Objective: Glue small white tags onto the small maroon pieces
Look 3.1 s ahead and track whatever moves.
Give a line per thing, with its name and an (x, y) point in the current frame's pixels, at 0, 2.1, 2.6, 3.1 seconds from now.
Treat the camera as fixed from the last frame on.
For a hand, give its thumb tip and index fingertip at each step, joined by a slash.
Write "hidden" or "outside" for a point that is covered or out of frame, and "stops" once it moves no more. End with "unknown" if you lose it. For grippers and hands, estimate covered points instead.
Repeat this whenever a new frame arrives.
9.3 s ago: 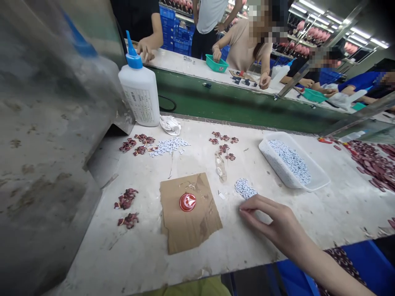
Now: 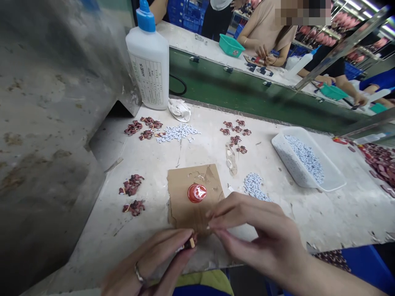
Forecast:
small white tag: hidden hidden (217, 194) (204, 192)
right hand: (217, 230)/(211, 231) (252, 201)/(246, 204) (218, 195)/(216, 195) (211, 192)/(205, 194)

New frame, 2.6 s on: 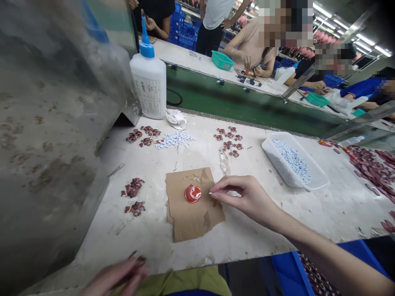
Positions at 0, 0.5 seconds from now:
small white tag: (210, 193) (199, 192)
right hand: (212, 194)/(210, 194) (205, 191)/(200, 193)

